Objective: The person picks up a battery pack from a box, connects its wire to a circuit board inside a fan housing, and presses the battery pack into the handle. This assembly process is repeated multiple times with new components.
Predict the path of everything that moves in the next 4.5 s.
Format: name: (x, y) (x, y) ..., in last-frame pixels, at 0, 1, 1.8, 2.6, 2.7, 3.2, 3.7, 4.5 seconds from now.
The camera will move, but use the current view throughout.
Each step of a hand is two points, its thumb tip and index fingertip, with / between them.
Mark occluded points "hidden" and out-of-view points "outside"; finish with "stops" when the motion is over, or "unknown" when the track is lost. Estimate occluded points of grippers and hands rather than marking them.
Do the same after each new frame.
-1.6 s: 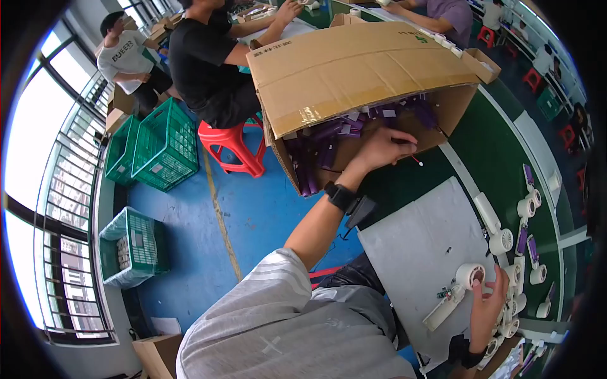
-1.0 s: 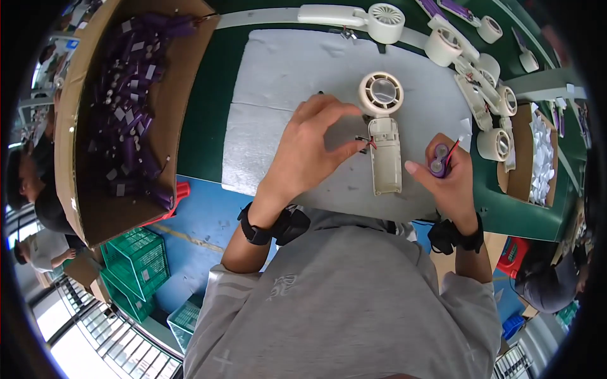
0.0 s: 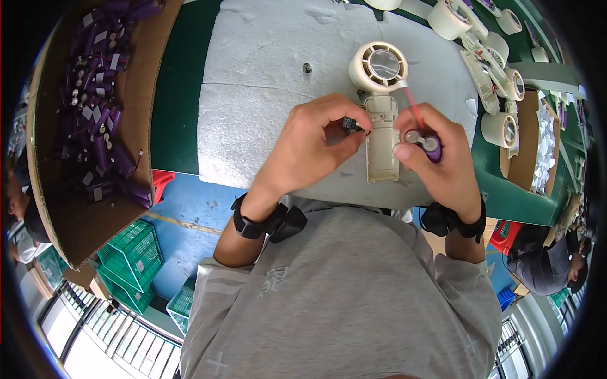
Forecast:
white fan housing: (381, 110) (371, 110) (373, 110) (367, 108) (368, 109) (367, 112) (364, 111) (388, 96)
purple battery pack: (426, 145) (408, 141) (405, 145) (405, 133) (408, 137) (408, 139) (405, 140) (414, 137)
left hand: (358, 137)/(367, 122) (350, 137)/(357, 108) (352, 129)/(369, 100) (356, 128)/(368, 102) (357, 129)/(366, 103) (357, 132)/(372, 104) (356, 130)/(367, 102) (366, 114)/(396, 99)
right hand: (395, 150)/(402, 137) (375, 136)/(375, 130) (374, 126)/(381, 107) (370, 121)/(375, 103) (375, 123)/(379, 107) (378, 126)/(377, 113) (376, 123)/(379, 109) (419, 155)/(430, 138)

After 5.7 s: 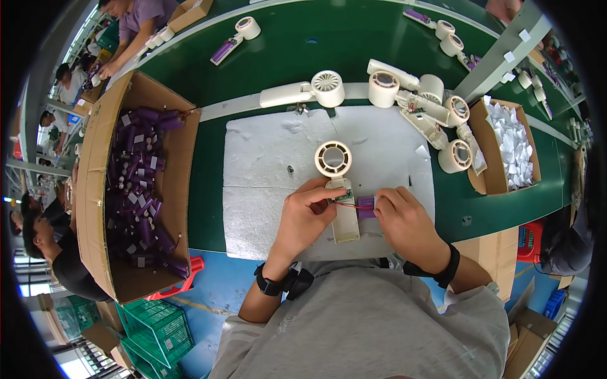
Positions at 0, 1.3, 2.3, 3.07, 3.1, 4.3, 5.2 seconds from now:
white fan housing: (339, 189) (329, 184) (322, 191) (320, 183) (318, 175) (385, 35) (365, 74)
purple battery pack: (368, 207) (347, 218) (329, 217) (327, 220) (326, 213) (394, 48) (373, 82)
white fan housing: (305, 92) (305, 92) (305, 92) (305, 92) (305, 92) (305, 92) (328, 180)
left hand: (332, 206)/(344, 188) (325, 203)/(337, 184) (325, 202)/(336, 189) (331, 207)/(336, 179) (331, 205)/(336, 177) (222, 206)/(199, 186) (236, 181)/(236, 154)
right hand: (380, 214)/(384, 208) (368, 251)/(341, 217) (346, 238)/(341, 220) (335, 202)/(335, 188) (334, 200)/(335, 186) (378, 51)/(379, 40) (351, 166)/(337, 151)

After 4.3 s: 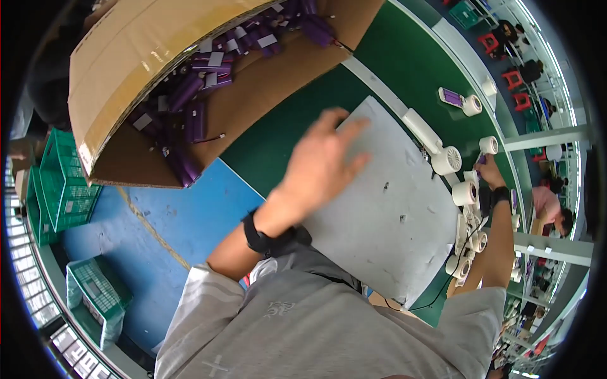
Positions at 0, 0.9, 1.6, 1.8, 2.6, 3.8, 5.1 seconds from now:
white fan housing: (485, 154) (503, 191) stops
purple battery pack: (480, 166) (500, 196) stops
white fan housing: (432, 144) (424, 213) (422, 221) (432, 238) (418, 216) stops
purple battery pack: hidden (416, 159) (418, 174) (439, 211) (416, 237) (437, 225) (422, 243)
left hand: (361, 156)/(365, 119) (418, 163)/(420, 140) (421, 193)/(415, 158) (430, 222)/(433, 176) (401, 228)/(409, 213) (396, 227)/(404, 223) (397, 226)/(409, 213)
right hand: (476, 160)/(480, 153) (449, 220)/(449, 204) (433, 217)/(447, 190) (446, 229)/(465, 204) (407, 228)/(416, 229) (427, 225)/(432, 217) (408, 231)/(410, 229)

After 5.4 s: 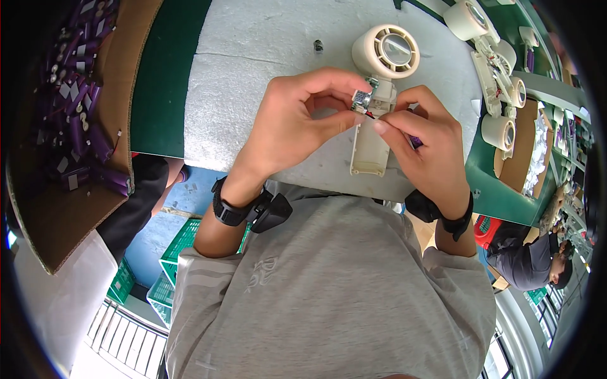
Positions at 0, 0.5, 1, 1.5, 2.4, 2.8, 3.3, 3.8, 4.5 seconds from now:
white fan housing: (378, 98) (378, 91) (377, 93) (379, 97) (377, 96) (382, 102) (405, 76) (415, 100) (423, 94)
purple battery pack: (415, 140) (414, 128) (412, 124) (421, 128) (415, 133) (423, 126) (427, 111) (437, 132) (449, 128)
left hand: (354, 120)/(367, 86) (351, 111)/(371, 84) (351, 112)/(371, 93) (366, 122)/(379, 91) (366, 118)/(373, 90) (358, 109)/(385, 101) (385, 95)/(404, 81) (390, 118)/(411, 101) (393, 111)/(413, 92)
right hand: (383, 122)/(388, 118) (379, 113)/(388, 84) (376, 110)/(385, 84) (388, 112)/(393, 97) (391, 108)/(393, 94) (398, 117)/(403, 93) (453, 123)/(455, 113) (445, 153)/(449, 148) (460, 137)/(464, 129)

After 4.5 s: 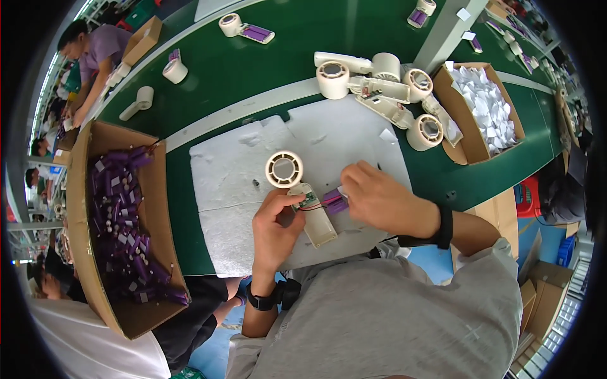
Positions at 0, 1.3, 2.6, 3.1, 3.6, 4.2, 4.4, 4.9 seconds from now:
white fan housing: (302, 197) (274, 217) (274, 210) (260, 218) (154, 115) (154, 115) (154, 115) hidden
purple battery pack: (338, 200) (291, 250) (272, 236) (258, 251) (139, 124) (139, 124) (139, 124) hidden
white fan housing: (138, 103) (138, 103) (138, 103) (138, 103) (138, 103) (172, 136) (239, 188) (264, 197)
purple battery pack: hidden hidden hidden hidden (118, 203) (137, 186) (144, 198) (249, 231)
left hand: (301, 214)/(301, 197) (298, 225)/(295, 207) (297, 227)/(294, 201) (292, 235)/(287, 206) (180, 223)/(156, 209) (146, 192)/(141, 183) (153, 192)/(150, 191) (277, 218)/(271, 201)
right hand: (358, 194)/(356, 188) (342, 262)/(307, 220) (315, 239)/(302, 215) (314, 254)/(291, 223) (214, 107)/(195, 83) (204, 122)/(194, 95) (266, 144)/(243, 132) (291, 221)/(283, 201)

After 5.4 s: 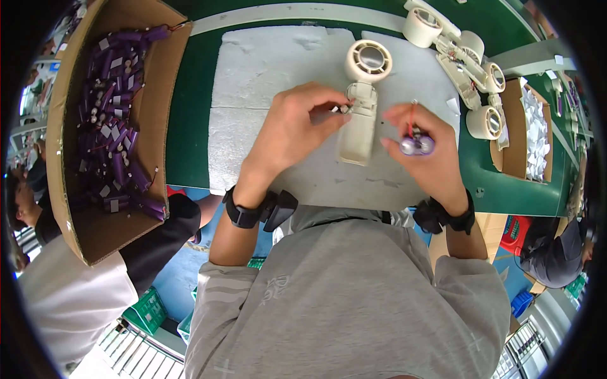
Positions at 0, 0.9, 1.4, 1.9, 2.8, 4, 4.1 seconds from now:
white fan housing: (362, 100) (359, 110) (354, 111) (354, 109) (356, 111) stops
purple battery pack: (416, 144) (371, 142) (374, 127) (366, 127) (372, 131) (359, 124) (360, 124)
left hand: (337, 120)/(342, 101) (349, 140)/(350, 127) (351, 139)/(349, 128) (344, 132)/(350, 120) (340, 135)/(339, 104) (336, 129)/(346, 114) (336, 129)/(346, 114)
right hand: (385, 143)/(400, 138) (365, 143)/(368, 132) (373, 131)/(375, 128) (355, 127)/(356, 123) (360, 133)/(359, 129) (352, 127)/(353, 107) (353, 127)/(354, 107)

